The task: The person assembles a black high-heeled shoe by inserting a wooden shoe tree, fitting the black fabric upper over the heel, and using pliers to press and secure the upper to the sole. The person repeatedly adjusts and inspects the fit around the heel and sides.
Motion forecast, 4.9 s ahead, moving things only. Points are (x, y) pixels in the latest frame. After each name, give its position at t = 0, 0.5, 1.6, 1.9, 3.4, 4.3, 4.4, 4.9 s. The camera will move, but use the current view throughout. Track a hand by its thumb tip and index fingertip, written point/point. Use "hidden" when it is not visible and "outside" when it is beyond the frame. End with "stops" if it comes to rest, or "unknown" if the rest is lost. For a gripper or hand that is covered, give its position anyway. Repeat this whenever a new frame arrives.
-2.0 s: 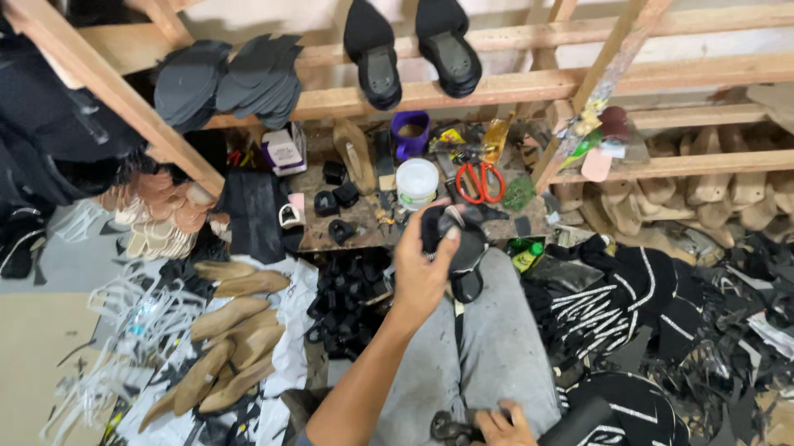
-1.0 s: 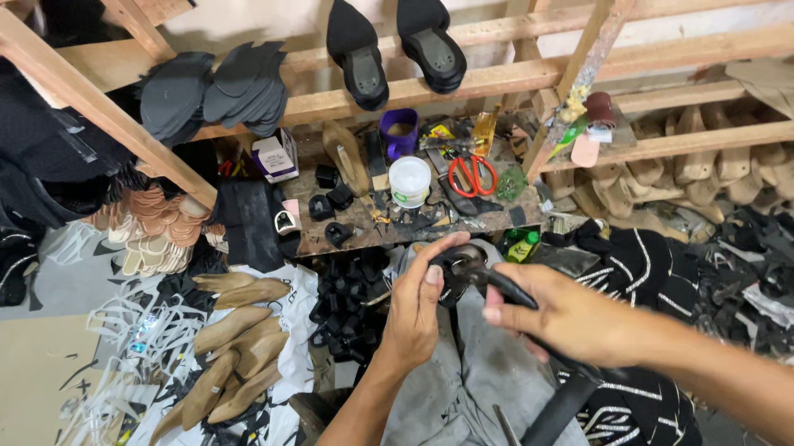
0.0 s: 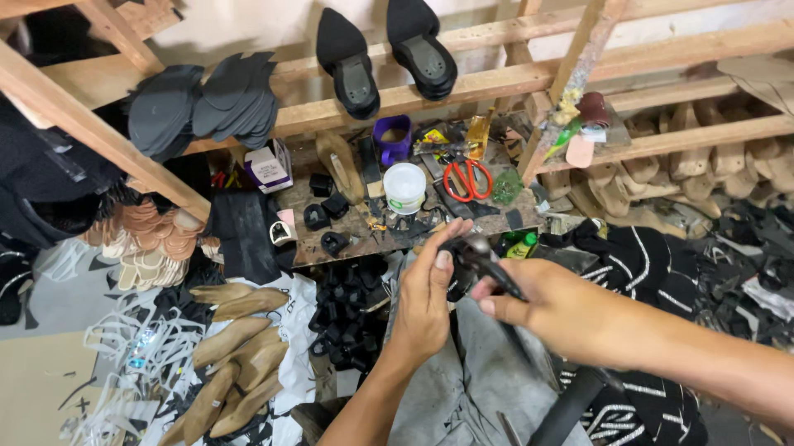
black high-heeled shoe with rhinestone strap: (459, 266) (455, 268) (449, 280) (452, 290) (443, 289) (480, 332) (478, 332) (473, 339)
dark metal pliers: (502, 285) (474, 256) (468, 288) (461, 303) outside outside stops
metal hammer tool with black handle: (562, 415) (562, 415) (562, 415) (562, 415) (562, 415) (756, 381) (643, 369) (544, 269)
left hand: (442, 251)/(455, 222) (433, 250)/(450, 221) (434, 276)/(427, 212) (434, 287)/(430, 222) (428, 288)/(428, 247) (447, 243)/(498, 275) (444, 243)/(496, 273) (438, 243)/(485, 257)
right hand: (486, 306)/(486, 301) (511, 294)/(500, 270) (472, 317)/(477, 301) (482, 332)/(482, 316) outside/(456, 422) (671, 361)/(672, 333) (574, 343)/(576, 322) (518, 302)/(523, 296)

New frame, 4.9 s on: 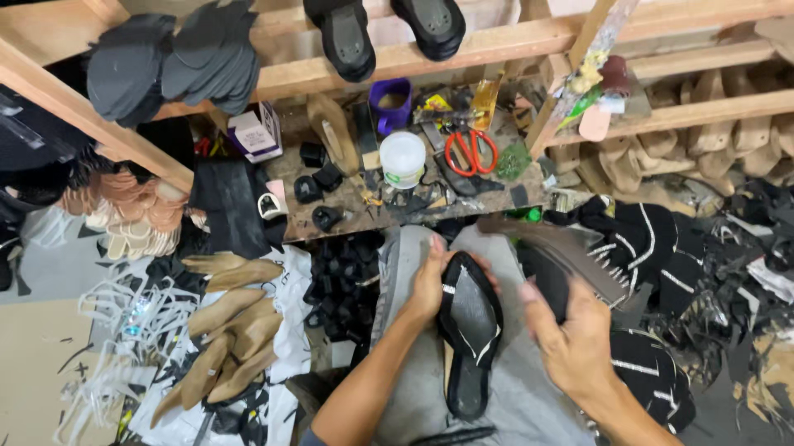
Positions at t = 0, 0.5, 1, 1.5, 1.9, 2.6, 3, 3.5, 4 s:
black high-heeled shoe with rhinestone strap: (469, 328) (470, 332) (470, 339) (470, 348) (466, 349) (428, 249) (423, 257) (434, 248) (404, 226)
wooden shoe last: (448, 362) (449, 362) (450, 368) (450, 369) (445, 381) (469, 306) (482, 263) (493, 310) (461, 254)
metal hammer tool with black handle: (552, 260) (517, 272) (504, 293) (505, 311) (573, 318) (516, 282) (521, 353) outside outside
left hand: (435, 225)/(485, 240) (435, 225)/(480, 244) (433, 223)/(489, 248) (442, 225)/(501, 255) (471, 285)/(475, 285) (398, 222)/(391, 208) (352, 206)/(367, 190) (392, 194)/(430, 168) (394, 201)/(408, 187)
right hand: (519, 291)/(525, 285) (507, 305)/(516, 284) (503, 315)/(511, 291) (502, 331)/(511, 310) (540, 340)/(548, 328) (491, 312)/(501, 287) (527, 386)/(531, 371) (476, 358)/(505, 291) (459, 329)/(516, 285)

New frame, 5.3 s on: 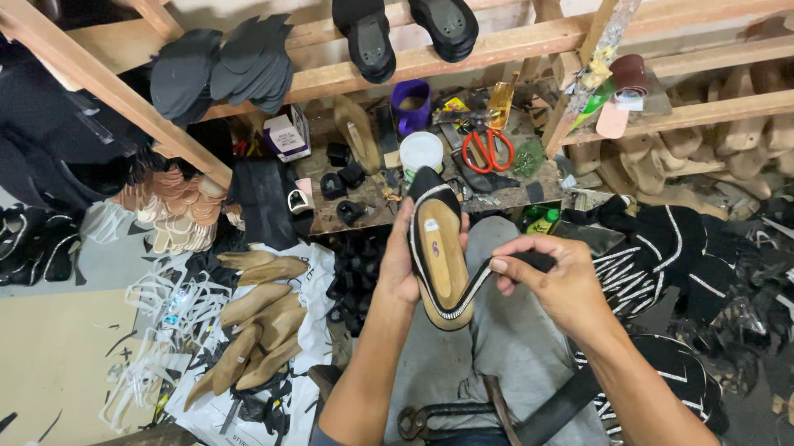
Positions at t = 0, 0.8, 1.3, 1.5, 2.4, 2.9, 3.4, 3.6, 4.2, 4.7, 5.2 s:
black high-heeled shoe with rhinestone strap: (437, 229) (471, 291) (464, 286) (462, 284) (470, 285) (462, 283) (455, 280) stops
wooden shoe last: (442, 258) (457, 309) (426, 288) (421, 285) (426, 288) (421, 283) stops
left hand: (406, 199)/(450, 201) (418, 311)/(439, 299) (410, 308)/(411, 300) (399, 304)/(407, 301) (405, 306)/(412, 302) (397, 302)/(411, 299) (395, 299)/(418, 299) stops
right hand: (498, 264)/(496, 257) (485, 320)/(486, 320) (466, 315)/(463, 313) (466, 315)/(465, 315) (475, 321)/(475, 320) (463, 311)/(465, 311) (457, 302)/(460, 303) stops

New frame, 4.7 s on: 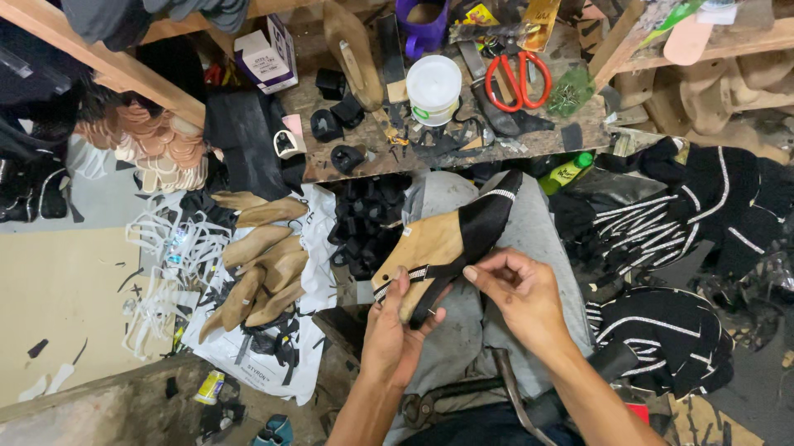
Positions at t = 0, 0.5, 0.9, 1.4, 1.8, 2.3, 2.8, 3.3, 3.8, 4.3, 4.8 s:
black high-heeled shoe with rhinestone strap: (466, 248) (465, 244) (474, 250) (507, 247) (519, 225) (513, 217) (500, 219) (498, 218) (483, 222) (496, 216) (500, 222)
wooden shoe last: (424, 250) (424, 249) (434, 260) (459, 255) (473, 224) (477, 208) (465, 211) stops
metal hammer tool with black handle: (536, 409) (536, 409) (536, 409) (536, 409) (536, 409) (536, 409) (547, 347) (577, 289) (619, 302) (545, 264) (533, 274)
left hand: (395, 274)/(423, 270) (395, 269)/(423, 269) (401, 283)/(438, 277) (412, 271)/(438, 256) (483, 252)/(468, 218) (485, 231)/(469, 208) (475, 233)/(457, 209) (477, 232)/(460, 210) (430, 208)/(431, 222) (418, 197)/(434, 205) (423, 210)/(433, 208)
right hand: (471, 276)/(476, 277) (468, 274)/(475, 276) (475, 281)/(522, 215) (502, 276)/(526, 220) (494, 247)/(528, 208) (530, 260)/(537, 248) (558, 373)/(557, 334) (537, 301)/(545, 301) (563, 320)/(572, 298) (523, 295)/(536, 277) (529, 317)/(539, 307)

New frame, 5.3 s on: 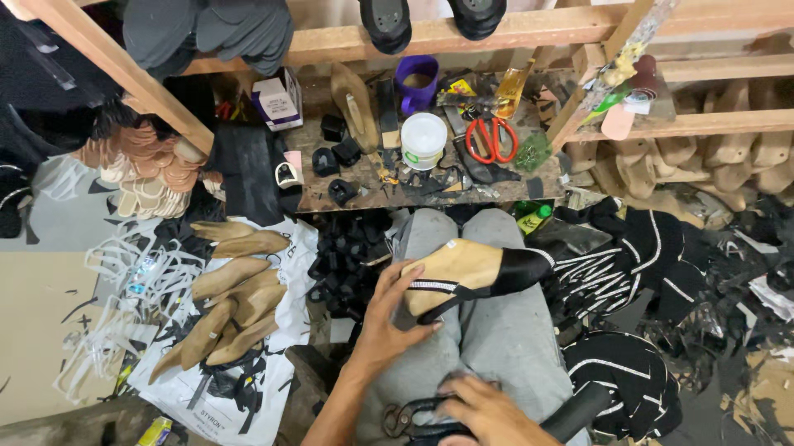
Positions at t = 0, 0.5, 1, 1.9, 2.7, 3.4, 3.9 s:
black high-heeled shoe with rhinestone strap: (490, 275) (414, 251) (412, 245) (387, 236) (459, 243) (425, 262) (414, 273)
wooden shoe last: (454, 269) (397, 236) (393, 235) (378, 215) (478, 251) (476, 276) (457, 282)
dark metal pliers: (424, 418) (454, 347) (450, 326) (472, 252) (490, 146) stops
left hand: (438, 327)/(425, 266) (407, 273)/(385, 210) (398, 263)/(376, 210) (330, 213)/(322, 195) (487, 323)/(449, 220) (377, 230)/(412, 216) (366, 238)/(395, 224)
right hand: (455, 440)/(456, 417) (446, 364)/(443, 355) (436, 309)/(432, 313) (464, 249)/(470, 240) (463, 281)/(473, 212) (466, 353)/(517, 308) (456, 352)/(505, 315)

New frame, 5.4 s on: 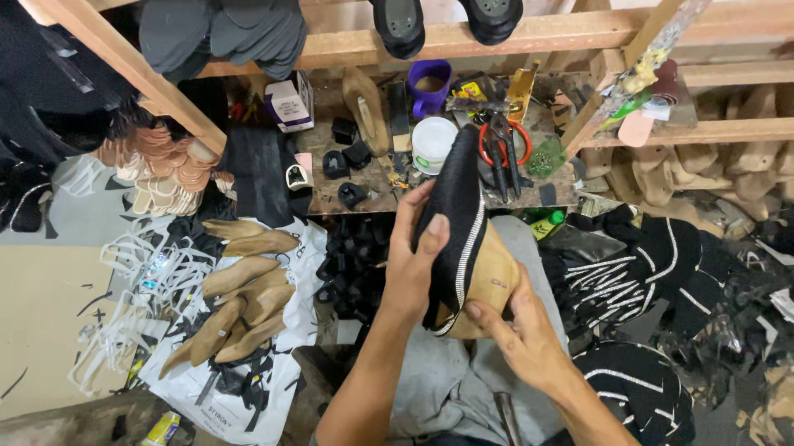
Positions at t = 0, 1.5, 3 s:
black high-heeled shoe with rhinestone strap: (454, 229) (433, 189) (429, 212)
wooden shoe last: (489, 279) (470, 363) (470, 363)
left hand: (437, 223)/(432, 187) (383, 253)/(434, 216) (402, 266)/(443, 229)
right hand: (482, 309)/(497, 264) (468, 308)/(460, 284) (464, 302)/(491, 270)

